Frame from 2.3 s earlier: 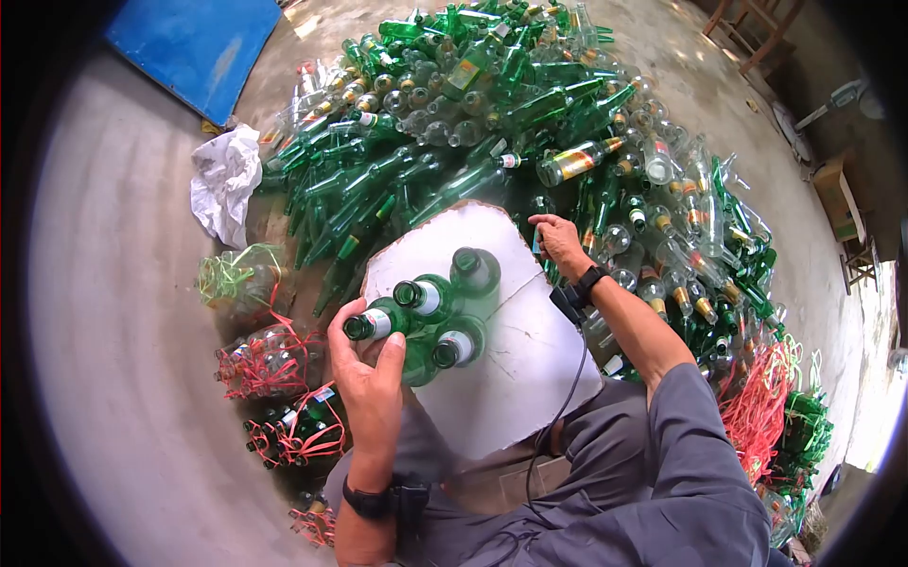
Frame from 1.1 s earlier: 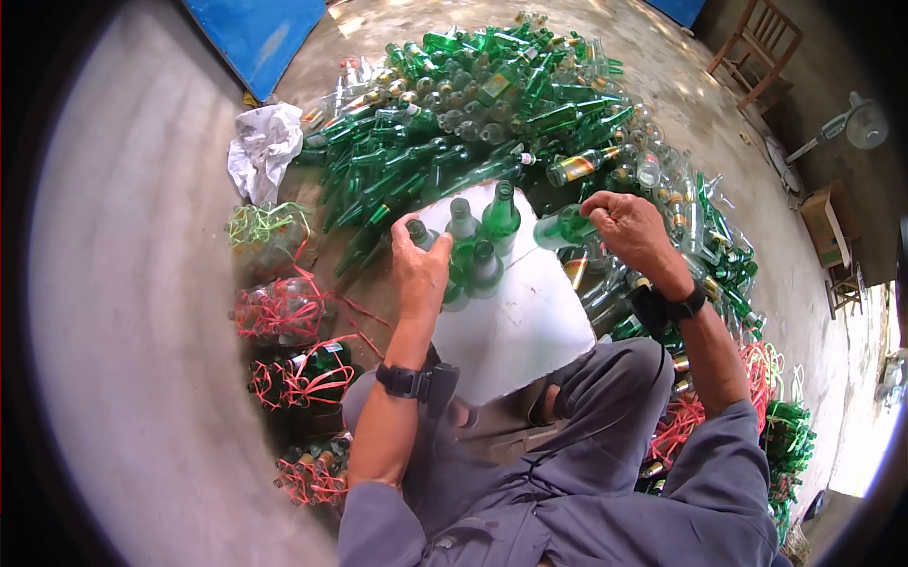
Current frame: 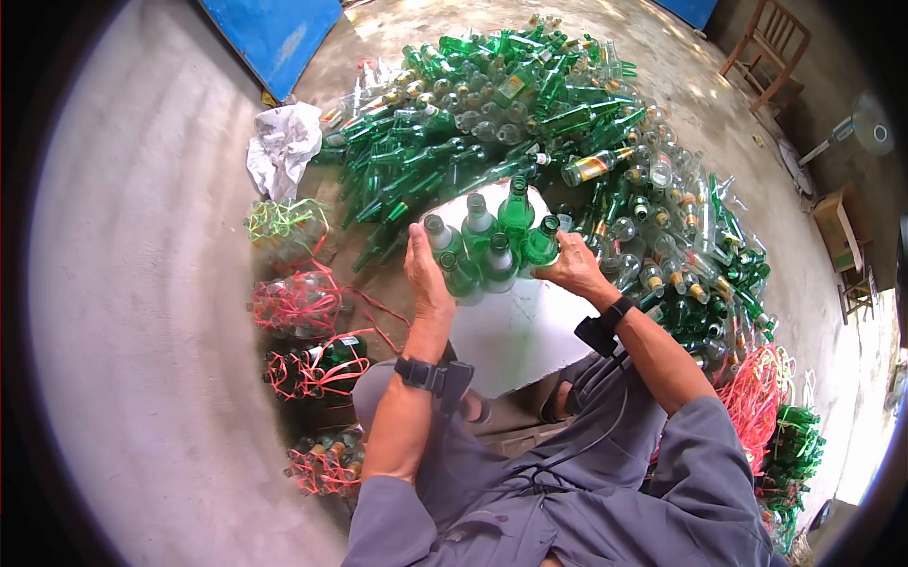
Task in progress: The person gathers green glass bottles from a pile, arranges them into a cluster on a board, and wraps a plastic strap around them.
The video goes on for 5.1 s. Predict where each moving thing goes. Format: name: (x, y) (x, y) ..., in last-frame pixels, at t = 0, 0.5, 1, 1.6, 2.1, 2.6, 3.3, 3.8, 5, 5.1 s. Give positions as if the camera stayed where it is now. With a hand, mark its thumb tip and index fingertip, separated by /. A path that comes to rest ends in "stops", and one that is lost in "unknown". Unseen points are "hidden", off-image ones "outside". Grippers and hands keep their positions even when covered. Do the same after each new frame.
left hand: (411, 226)/(428, 216) (403, 232)/(432, 224) (409, 227)/(445, 233) (421, 233)/(440, 232) (414, 232)/(440, 227) (360, 218)/(376, 217) (354, 197)/(375, 196) (370, 195)/(389, 196) (390, 195)/(405, 197) (389, 194)/(404, 196)
right hand: (539, 267)/(546, 237) (535, 278)/(531, 247) (534, 279)/(531, 247) (529, 278)/(529, 247) (545, 278)/(541, 258) (597, 243)/(593, 246) (565, 255)/(565, 261) (573, 241)/(574, 248) (603, 228)/(612, 243) (609, 221)/(618, 238)

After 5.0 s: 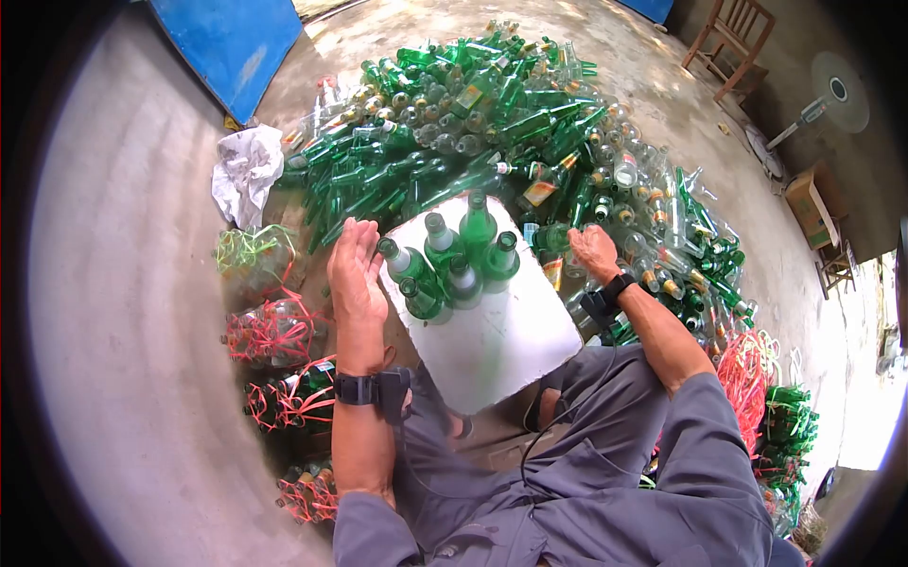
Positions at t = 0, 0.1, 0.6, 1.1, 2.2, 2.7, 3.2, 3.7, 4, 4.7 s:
green glass bottle: (556, 238) (560, 233) (571, 246) (484, 336) (473, 332) (446, 328) (445, 329) (450, 329) (453, 329) (460, 328)
left hand: (345, 223)/(362, 222) (344, 223)/(362, 222) (346, 234)/(356, 229) (356, 255)/(360, 246) (381, 271)/(396, 266) (389, 269)/(417, 275) (372, 271)/(386, 270) (512, 305)/(481, 254) (492, 296)/(473, 258) (484, 301)/(477, 258)
right hand: (569, 235)/(579, 248) (575, 227)/(585, 243) (591, 236)/(619, 243) (491, 333)/(523, 326) (465, 359)/(486, 314) (443, 358)/(464, 323) (445, 361)/(469, 315) (501, 323)/(503, 311) (548, 252)/(548, 261) (532, 273)/(539, 276)

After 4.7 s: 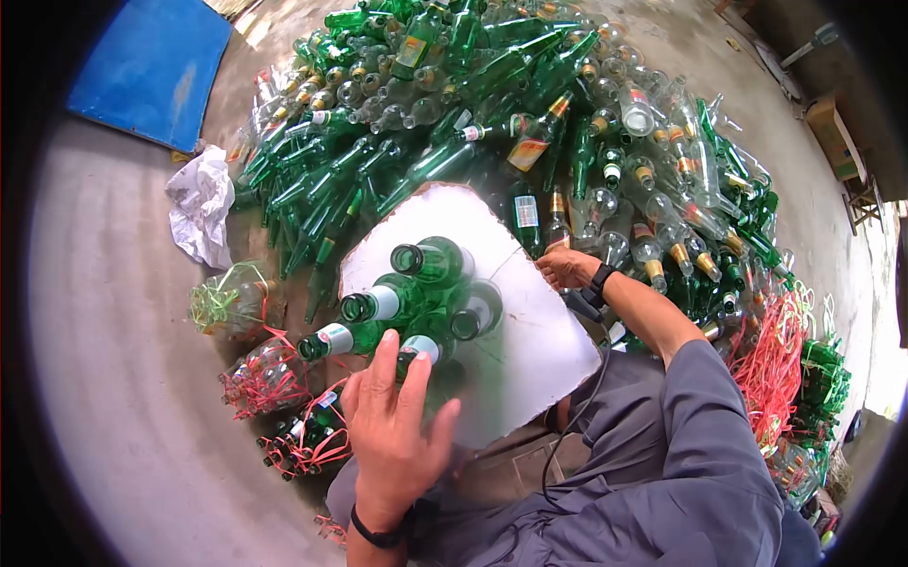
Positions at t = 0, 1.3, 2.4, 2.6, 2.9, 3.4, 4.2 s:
green bottle with white neck label: (526, 214) (526, 214) (542, 220) (540, 218) (541, 206) (569, 270) (474, 384)
left hand: (448, 407)/(422, 360) (448, 407)/(432, 360) (450, 407)/(433, 372) stops
right hand: (532, 265)/(541, 267) (545, 297)/(524, 282) (561, 272)/(558, 267) (555, 248)/(547, 234) (553, 213)/(552, 194) (598, 282)/(601, 246) (464, 421)/(470, 396)

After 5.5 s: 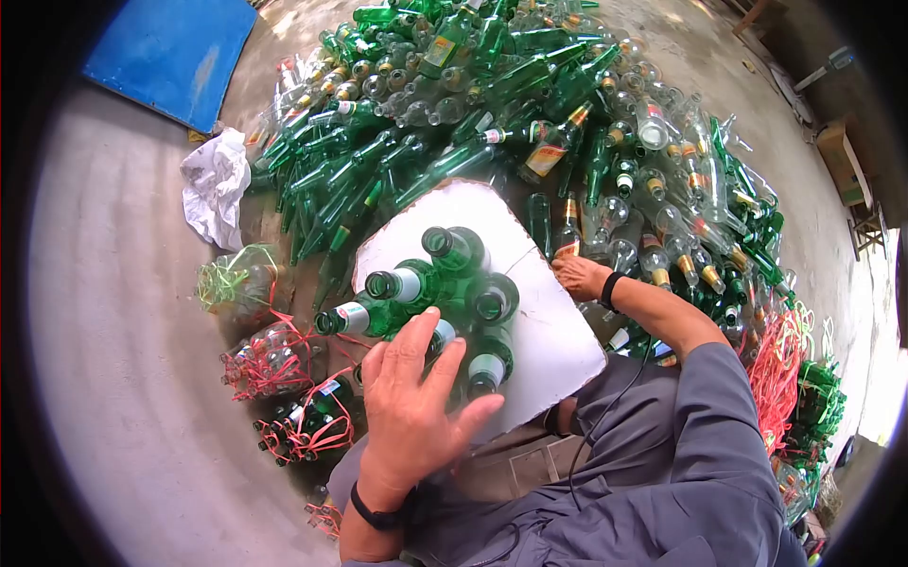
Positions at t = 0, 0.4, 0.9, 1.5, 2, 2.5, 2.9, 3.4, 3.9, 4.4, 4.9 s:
green glass bottle: (539, 223) (539, 223) (540, 223) (556, 232) (575, 233) (578, 344) (530, 380) (532, 335) (526, 322) (524, 302) (528, 306)
left hand: (497, 398)/(455, 350) (505, 398)/(455, 342) (497, 398)/(456, 348) (503, 401)/(454, 351) (495, 406)/(453, 360) (493, 406)/(452, 363) (493, 409)/(454, 369) (491, 415)/(454, 367) (480, 441)/(438, 369) (334, 429)/(311, 374) (353, 348)/(383, 311)
right hand: (563, 291)/(556, 284) (554, 294)/(541, 286) (569, 301)/(560, 291) (570, 274)/(562, 264) (592, 223)/(588, 205) (606, 313)/(608, 283) (532, 355)/(539, 332) (529, 355)/(528, 311) (548, 338)/(538, 296) (554, 291)/(545, 302) (547, 291)/(537, 284)

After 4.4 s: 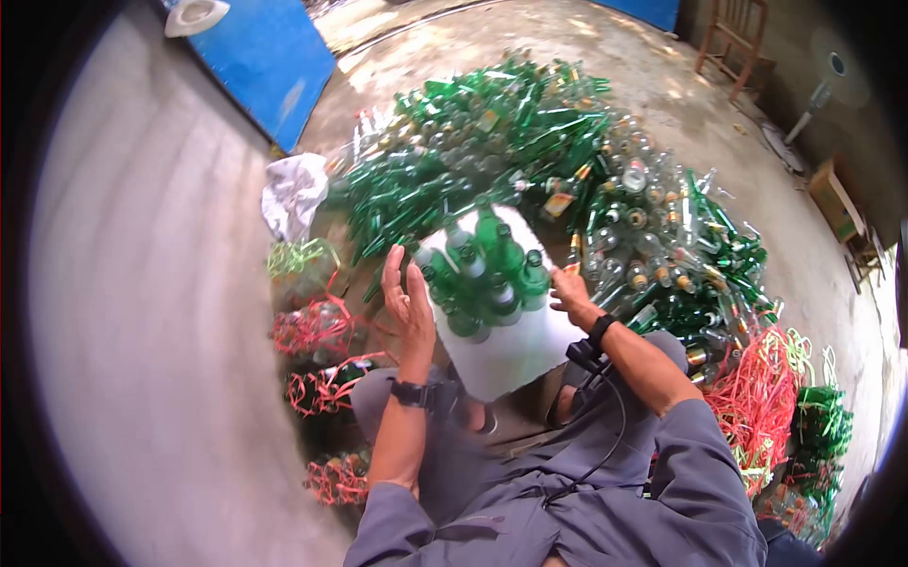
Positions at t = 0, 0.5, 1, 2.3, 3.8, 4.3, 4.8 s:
left hand: (411, 268)/(401, 249) (414, 277)/(436, 267) (412, 276)/(434, 259) (445, 281)/(446, 272) (444, 283)/(444, 270) (444, 283)/(446, 272) (430, 265)/(436, 256)
right hand: (552, 268)/(547, 281) (546, 263)/(542, 271) (539, 263)/(537, 279) (523, 231)/(514, 239) (521, 229)/(507, 241) (535, 233)/(529, 239) (541, 238)/(532, 249)

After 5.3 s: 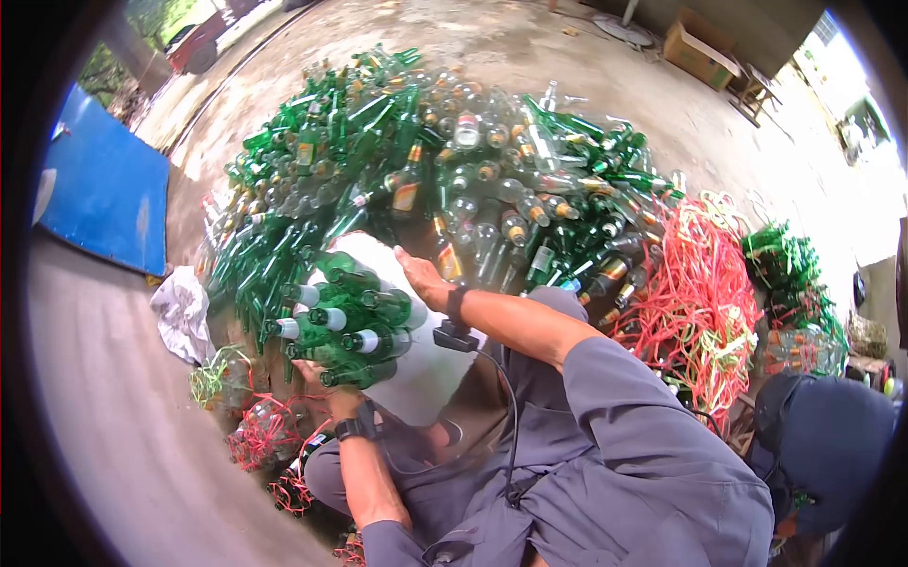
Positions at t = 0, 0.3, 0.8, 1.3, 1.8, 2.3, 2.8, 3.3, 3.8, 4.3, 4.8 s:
red plastic strap: hidden hidden hidden hidden (666, 252) (637, 275) (656, 379) (516, 375) (450, 313) (451, 337) (453, 404)
left hand: (293, 360)/(306, 343) (267, 368)/(285, 357) (246, 386)/(261, 370) (255, 381)/(271, 371) (255, 381)/(271, 370) (254, 404)/(263, 385) (385, 418)/(384, 355) (473, 327)/(491, 331) (286, 315)/(326, 304) (187, 317)/(212, 290) (108, 411)/(116, 372)
right hand: (396, 247)/(394, 265) (405, 212)/(407, 232) (633, 236)/(635, 237) (667, 293)/(674, 287) (659, 262)/(658, 257) (588, 279)/(577, 245) (544, 287)/(473, 257) (513, 303)/(445, 262) (582, 346)/(569, 323) (607, 367)/(604, 347) (644, 333)/(641, 315)

